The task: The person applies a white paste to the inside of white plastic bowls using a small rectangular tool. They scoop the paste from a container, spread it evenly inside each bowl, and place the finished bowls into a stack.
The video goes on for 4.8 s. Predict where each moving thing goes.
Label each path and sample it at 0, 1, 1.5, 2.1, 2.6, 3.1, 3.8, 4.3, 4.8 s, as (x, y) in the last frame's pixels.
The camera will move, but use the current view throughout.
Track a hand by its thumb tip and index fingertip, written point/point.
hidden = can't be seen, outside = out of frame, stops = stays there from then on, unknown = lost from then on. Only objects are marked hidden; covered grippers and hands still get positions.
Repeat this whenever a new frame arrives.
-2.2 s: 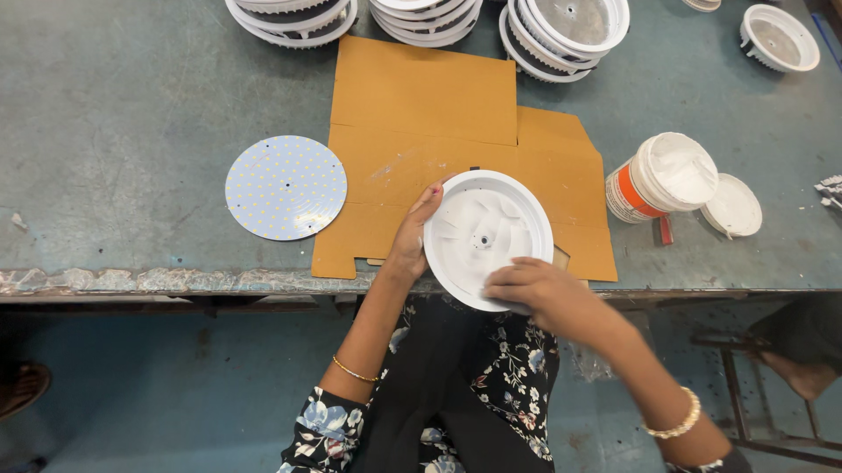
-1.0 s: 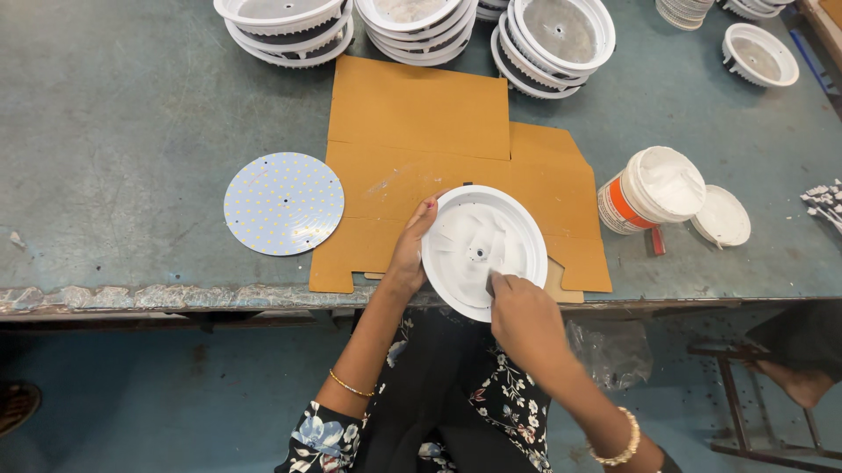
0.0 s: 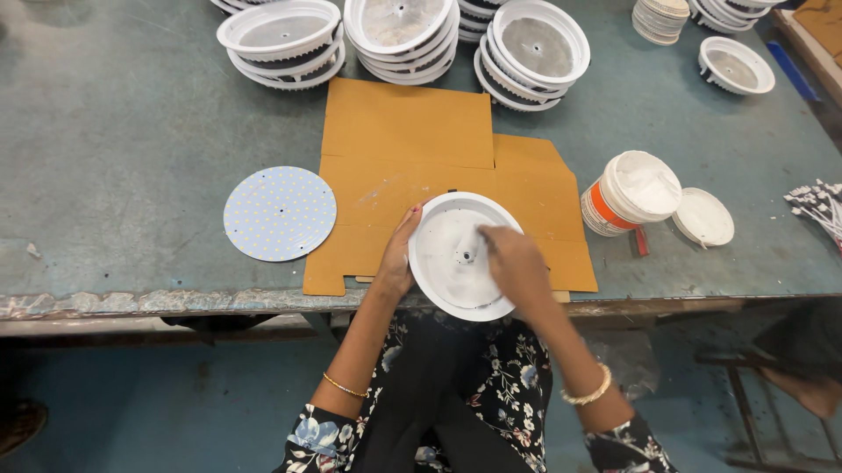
white plastic bowl housing: (468, 256) (506, 261) (509, 252) stops
round LED plate: (280, 213) (286, 216) (277, 217) (191, 196) (327, 257) (347, 258) (491, 251) (466, 246) (485, 254)
small rectangular metal scraper: (484, 238) (550, 258) (669, 174) (679, 156) (638, 188) (644, 179) (568, 200) (488, 257) (525, 231)
left hand: (418, 209)/(437, 202) (346, 211)/(276, 182) (343, 219)/(268, 185) (168, 175)/(178, 167) (291, 283)/(316, 208) (311, 283)/(328, 217) (436, 241)/(476, 219) (420, 242)/(459, 221) (467, 256)/(476, 229)
right hand: (490, 242)/(480, 225) (549, 264)/(546, 260) (683, 178)/(668, 162) (688, 159)/(678, 143) (659, 192)/(636, 182) (648, 183)/(652, 157) (584, 214)/(576, 192) (508, 283)/(490, 252) (517, 239)/(513, 226)

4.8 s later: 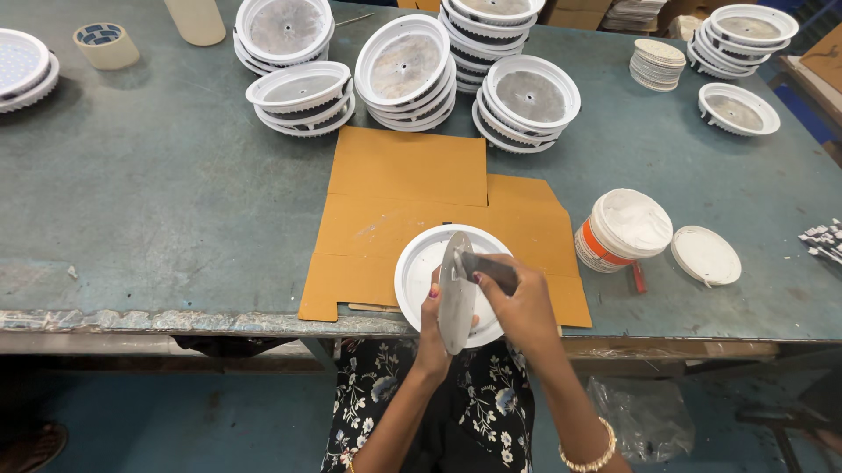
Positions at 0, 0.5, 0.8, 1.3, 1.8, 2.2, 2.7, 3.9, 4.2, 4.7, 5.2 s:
round LED plate: (457, 293) (467, 296) (464, 290) (461, 291) (449, 288) (446, 280) (442, 277) (448, 287) (444, 287) stops
small rectangular metal scraper: (487, 269) (495, 264) (483, 301) (487, 260) (496, 322) (485, 308) (494, 293) (487, 305) (459, 304) (472, 276) (493, 267)
left hand: (431, 293)/(449, 267) (443, 287)/(470, 272) (441, 278)/(470, 273) (414, 269)/(461, 257) (399, 270)/(442, 251) (425, 284)/(439, 252) (424, 287)/(427, 249) (400, 262)/(442, 248) (401, 263)/(439, 248) (399, 266)/(442, 250) (396, 275)/(443, 257)
right hand: (477, 277)/(476, 264) (488, 267)/(491, 257) (477, 301)/(468, 283) (483, 263)/(476, 248) (503, 328)/(488, 306) (475, 309)/(477, 303) (487, 296)/(486, 291) (495, 312)/(475, 293) (471, 315)/(452, 291) (482, 286)/(466, 268) (489, 270)/(488, 255)

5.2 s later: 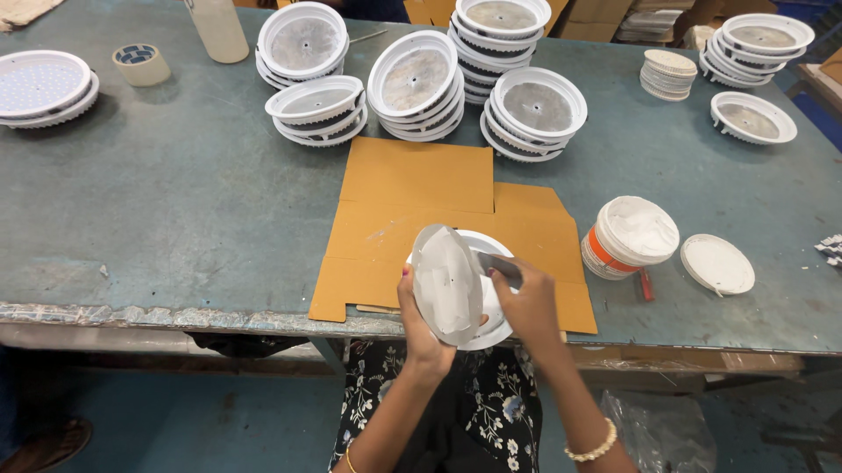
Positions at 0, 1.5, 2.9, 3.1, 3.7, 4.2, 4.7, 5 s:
white plastic bowl housing: (464, 289) (464, 289) (464, 289) (464, 289) (477, 283) (474, 275) (206, 237) outside
round LED plate: (446, 285) (447, 289) (421, 282) (469, 266) (494, 269) (475, 267) (207, 238) outside
small rectangular metal scraper: (497, 268) (481, 313) (561, 277) (576, 275) (578, 274) (584, 269) (587, 258) (583, 261)
left hand: (402, 273)/(448, 257) (422, 310)/(446, 287) (371, 276)/(411, 252) (473, 302)/(471, 249) (456, 281)/(445, 250) (429, 298)/(416, 273) (183, 264)/(168, 262) (93, 214)/(53, 234)
right hand: (493, 271)/(492, 256) (468, 314)/(480, 315) (555, 279)/(557, 272) (571, 274)/(573, 269) (574, 276)/(576, 268) (581, 269)/(588, 262) (581, 258)/(590, 243) (576, 264)/(583, 252)

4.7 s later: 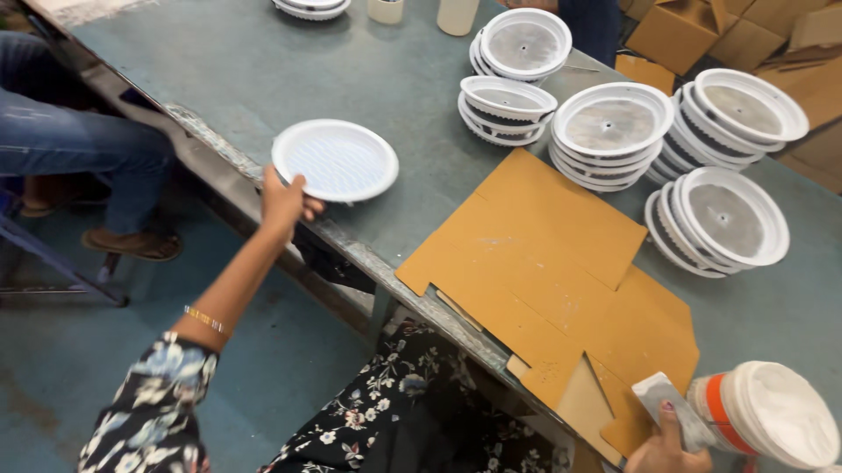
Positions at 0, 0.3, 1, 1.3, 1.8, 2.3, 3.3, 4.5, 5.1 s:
white plastic bowl housing: (334, 162) (230, 13) (230, 13) hidden hidden hidden hidden hidden hidden
round LED plate: (334, 163) (230, 13) (230, 13) hidden hidden hidden hidden hidden hidden
small rectangular metal scraper: (672, 411) (666, 411) (645, 413) (637, 412) (638, 416) (740, 464) (732, 409) (745, 384) (547, 314)
white plastic bowl housing: (508, 97) (508, 97) (508, 97) (503, 95) (510, 237) (531, 344) (531, 343) (534, 334) (536, 309)
left hand: (302, 173)/(293, 165) (268, 96)/(234, 96) (489, 131)/(460, 77) (500, 114)/(479, 88) (454, 228)/(458, 212) (460, 323)/(483, 305) (492, 287)/(493, 276) (501, 288)/(506, 278) (508, 271)/(508, 270)
right hand: (666, 407)/(686, 399) (656, 409)/(671, 403) (640, 410)/(655, 406) (633, 411)/(643, 406) (632, 415)/(637, 409) (733, 458)/(739, 454) (733, 425)/(735, 390) (746, 391)/(771, 378) (545, 351)/(542, 311)

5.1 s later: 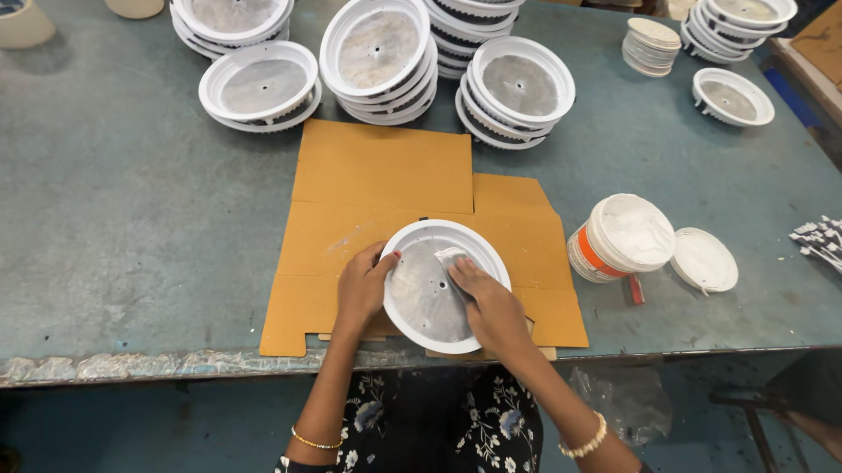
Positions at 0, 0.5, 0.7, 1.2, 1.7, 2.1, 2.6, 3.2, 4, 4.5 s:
small rectangular metal scraper: (457, 267) (475, 305) (482, 335) (512, 314) (492, 338) (469, 422) (504, 334) (492, 415) (482, 406) (480, 330)
white plastic bowl housing: (445, 285) (446, 294) (452, 308) (477, 379) (476, 378) (473, 355) (473, 344) (488, 370) (470, 362) (468, 370)
left hand: (396, 253)/(397, 248) (404, 246)/(420, 248) (415, 259)/(429, 256) (462, 359)/(450, 295) (467, 354)/(453, 296) (444, 309)/(449, 272) (446, 301)/(442, 265) (476, 352)/(454, 301) (440, 348)/(424, 300) (439, 356)/(423, 307)
right hand: (475, 301)/(451, 267) (491, 334)/(467, 305) (495, 355)/(474, 327) (516, 309)/(514, 320) (478, 344)/(476, 315) (483, 422)/(450, 405) (508, 344)/(495, 320) (492, 427)/(486, 394) (492, 419)/(470, 392) (484, 351)/(483, 329)

